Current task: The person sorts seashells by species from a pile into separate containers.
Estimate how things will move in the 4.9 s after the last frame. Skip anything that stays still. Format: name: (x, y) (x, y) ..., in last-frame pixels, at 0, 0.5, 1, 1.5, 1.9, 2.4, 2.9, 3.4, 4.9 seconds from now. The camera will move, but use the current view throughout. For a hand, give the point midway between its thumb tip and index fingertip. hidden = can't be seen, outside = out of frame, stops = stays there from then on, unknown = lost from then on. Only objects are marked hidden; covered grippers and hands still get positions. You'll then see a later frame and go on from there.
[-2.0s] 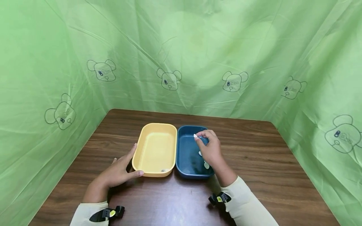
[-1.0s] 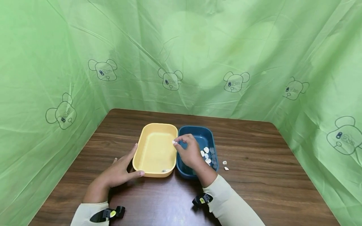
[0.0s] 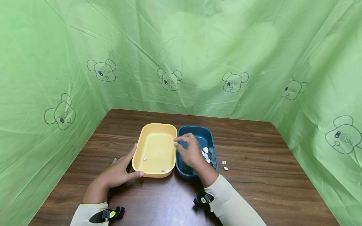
right hand: (173, 144) (182, 144) (200, 144) (219, 149) (225, 150) (226, 157) (225, 165) (224, 169) (226, 170)

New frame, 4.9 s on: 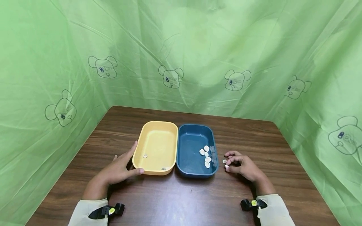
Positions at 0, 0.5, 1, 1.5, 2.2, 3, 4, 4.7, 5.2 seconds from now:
small white seashell: (227, 166) (227, 162) (227, 153) (226, 142) (200, 138) (179, 141) (169, 158) stops
right hand: (226, 169) (227, 165) (227, 155) (225, 143) (199, 140) (177, 143) (172, 142) (190, 143) (207, 147)

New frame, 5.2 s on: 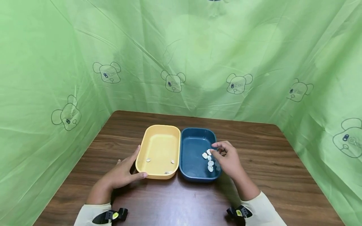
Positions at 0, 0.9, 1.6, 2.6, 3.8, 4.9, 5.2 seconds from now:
small round pale seashell: (228, 164) (228, 164) (228, 164) (228, 165) (229, 164) (233, 154) (231, 149)
right hand: (210, 150) (228, 155) (229, 157) (227, 166) (229, 167) (233, 154) (231, 149)

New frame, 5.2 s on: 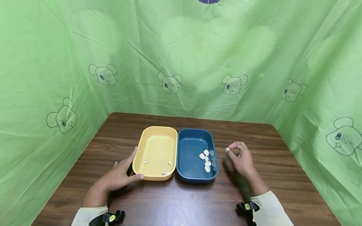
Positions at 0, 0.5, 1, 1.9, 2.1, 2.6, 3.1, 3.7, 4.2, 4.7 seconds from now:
small round pale seashell: (227, 149) (219, 142) (202, 140) (173, 148) (171, 147) (168, 146) hidden hidden (170, 152) (170, 152)
right hand: (228, 149) (218, 142) (201, 141) (171, 149) (168, 149) (166, 147) (164, 146) (166, 145) (173, 147) (181, 151)

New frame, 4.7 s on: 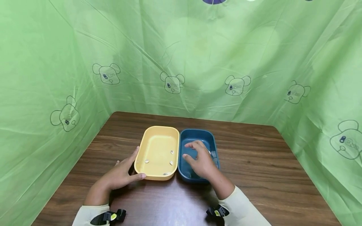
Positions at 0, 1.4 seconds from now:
right hand: (183, 151) (222, 159)

